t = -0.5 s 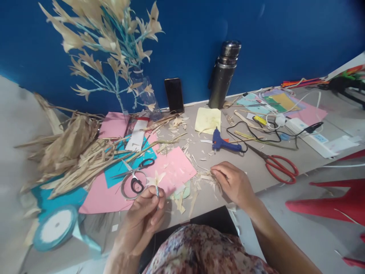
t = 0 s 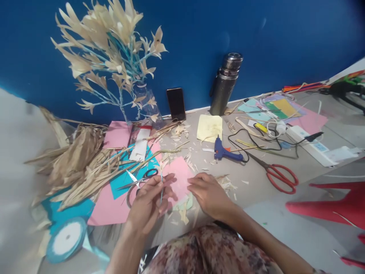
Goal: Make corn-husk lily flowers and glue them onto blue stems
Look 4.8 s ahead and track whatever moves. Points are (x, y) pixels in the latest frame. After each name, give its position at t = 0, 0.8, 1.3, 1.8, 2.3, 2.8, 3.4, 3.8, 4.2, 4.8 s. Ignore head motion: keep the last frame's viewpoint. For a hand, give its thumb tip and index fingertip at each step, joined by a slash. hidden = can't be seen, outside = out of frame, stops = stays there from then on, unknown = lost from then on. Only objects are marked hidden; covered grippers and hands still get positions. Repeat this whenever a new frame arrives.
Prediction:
corn-husk lily on a blue stem: (162, 178) (156, 160) (142, 158) (146, 156) (152, 162) (154, 157) (154, 157) (168, 151) (170, 157) (168, 174)
corn-husk petal: hidden hidden hidden hidden hidden hidden (183, 132) (181, 151) (180, 164) (182, 181)
left hand: (167, 181)/(162, 184) (161, 170)/(155, 173) (148, 166)/(146, 170) (152, 171)/(147, 170) (158, 176)/(154, 175) (160, 169)/(154, 171) (155, 168)/(153, 170) (175, 163)/(173, 165) (181, 168)/(173, 172) (170, 184)/(177, 188)
right hand: (194, 191)/(186, 192) (200, 167)/(195, 167) (202, 149)/(200, 152) (243, 169)/(242, 172) (245, 179)/(245, 183) (191, 144)/(190, 148) (182, 128)/(186, 136) (184, 145)/(189, 151) (184, 156)/(185, 165) (188, 178)/(183, 182)

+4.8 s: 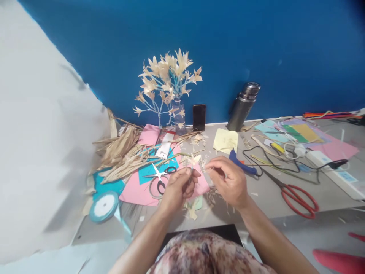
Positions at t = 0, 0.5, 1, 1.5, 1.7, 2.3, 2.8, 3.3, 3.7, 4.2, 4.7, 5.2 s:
corn-husk lily on a blue stem: (193, 164) (194, 171) (192, 177) (196, 180) (200, 190) (205, 184) (206, 174) (203, 173) (201, 174) (197, 182) (198, 177) (200, 171)
corn-husk petal: (204, 169) (206, 176) (221, 181) (218, 185) (225, 188) (222, 186) (210, 177) (207, 175) (204, 175) (208, 187) (199, 183) (207, 180)
left hand: (195, 170)/(197, 177) (192, 178)/(193, 178) (194, 188)/(193, 184) (197, 191)/(195, 189) (198, 195)/(199, 194) (192, 183)/(199, 184) (203, 184)/(204, 182) (201, 180)/(203, 178) (201, 179)/(203, 182) (195, 182)/(194, 193) (197, 180)/(198, 183) (209, 182)/(202, 180)
right hand: (209, 168)/(205, 169) (214, 178)/(207, 178) (226, 180)/(226, 182) (223, 186)/(221, 188) (231, 188)/(230, 191) (229, 189)/(228, 193) (217, 178)/(212, 180) (212, 179)/(208, 184) (208, 179)/(205, 184) (216, 187)/(212, 190) (202, 184)/(197, 184) (215, 179)/(209, 181)

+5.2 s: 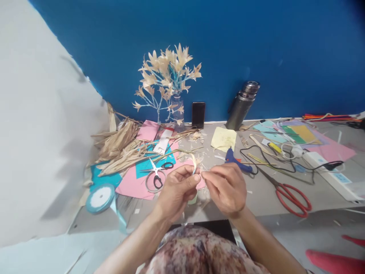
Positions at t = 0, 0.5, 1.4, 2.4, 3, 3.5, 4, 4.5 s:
corn-husk lily on a blue stem: (194, 165) (203, 149) (211, 131) (222, 128) (221, 128) (216, 129) (214, 133) (212, 137)
corn-husk petal: (200, 174) (211, 155) hidden (231, 141) (232, 141) (229, 141) (227, 145) (231, 149)
blue hot glue gun: (236, 161) (236, 161) (265, 148) (249, 167) (249, 165) (226, 155) (231, 151) (231, 151)
left hand: (202, 175)/(196, 174) (216, 155)/(205, 159) (223, 142)/(216, 140) (239, 141)/(225, 137) (238, 142)/(224, 138) (234, 140)/(218, 138) (233, 144)/(218, 142) (222, 141)/(225, 147)
right hand: (209, 174)/(202, 174) (230, 163)/(225, 159) (259, 155)/(258, 150) (253, 173)/(246, 165) (252, 171)/(246, 163) (230, 159)/(230, 156) (233, 147)/(228, 147) (235, 151)/(234, 150)

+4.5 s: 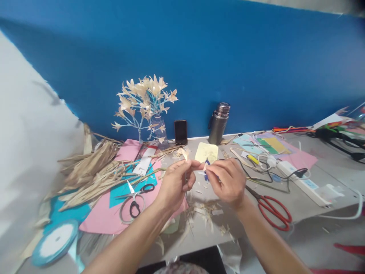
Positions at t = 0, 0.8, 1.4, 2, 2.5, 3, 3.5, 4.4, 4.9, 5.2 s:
corn-husk lily on a blue stem: (186, 157) (188, 171) (177, 177) (183, 175) (182, 176) (183, 178) (182, 180) (181, 184) (186, 191) (187, 191)
corn-husk petal: (205, 167) (211, 173) (206, 171) (188, 173) (188, 173) (188, 173) (188, 175) (188, 180) (192, 187) (193, 187)
left hand: (194, 161)/(199, 166) (187, 177)/(188, 179) (176, 184)/(177, 191) (186, 182)/(185, 187) (185, 183)/(184, 192) (191, 188)/(191, 191) (187, 186)/(183, 200) (181, 189)/(178, 210) (185, 194)/(184, 218) (186, 194)/(186, 216)
right hand: (209, 169)/(207, 169) (214, 171)/(215, 172) (209, 170)/(210, 172) (191, 173)/(190, 176) (189, 175)/(188, 178) (189, 178)/(188, 181) (188, 180)/(187, 184) (189, 191)/(193, 194) (186, 195)/(193, 195) (188, 195)/(192, 194)

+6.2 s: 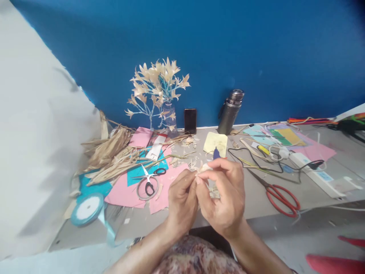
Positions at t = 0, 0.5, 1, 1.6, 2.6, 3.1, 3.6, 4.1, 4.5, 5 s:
corn-husk lily on a blue stem: (200, 172) (198, 174) (202, 179) (186, 163) (186, 168) (191, 168) (187, 181) (191, 201) (159, 191) (162, 189)
corn-husk petal: (205, 168) (203, 170) (208, 176) hidden hidden hidden hidden hidden hidden hidden
left hand: (201, 176)/(202, 193) (196, 176)/(196, 196) (201, 182)/(200, 201) (190, 168)/(196, 171) (191, 171)/(190, 181) (196, 176)/(195, 178) (186, 184)/(190, 191) (194, 222)/(192, 200) (168, 210)/(169, 212) (165, 200)/(165, 203)
right hand: (203, 178)/(199, 178) (208, 187)/(210, 174) (205, 182)/(209, 164) (201, 182)/(199, 182) (186, 187)/(190, 194) (188, 183)/(192, 190) (182, 192)/(183, 197) (184, 220)/(184, 224) (163, 226)/(168, 227) (165, 233)/(172, 237)

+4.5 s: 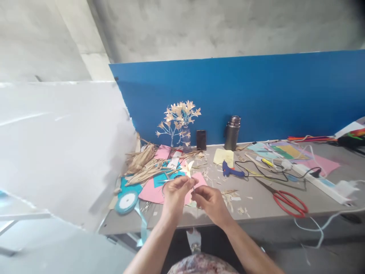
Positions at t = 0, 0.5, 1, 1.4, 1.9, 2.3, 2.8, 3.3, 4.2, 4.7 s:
corn-husk lily on a blue stem: (188, 171) (190, 169) (192, 180) (200, 178) (196, 167) (195, 164) (197, 166) (198, 165) (212, 153) (210, 131)
left hand: (195, 179)/(195, 183) (194, 170)/(192, 177) (195, 183)/(199, 190) (201, 181)/(205, 184) (199, 165)/(199, 171) (197, 165)/(197, 171) (199, 166)/(198, 173) (200, 167)/(200, 172) (205, 174)/(205, 180) (200, 170)/(200, 174)
right hand: (191, 193)/(193, 199) (192, 198)/(196, 205) (193, 210)/(197, 216) (199, 198)/(199, 202) (198, 177)/(200, 183) (198, 179)/(198, 188) (194, 181)/(198, 191) (195, 178)/(199, 188) (203, 167)/(206, 172) (201, 153)/(201, 158)

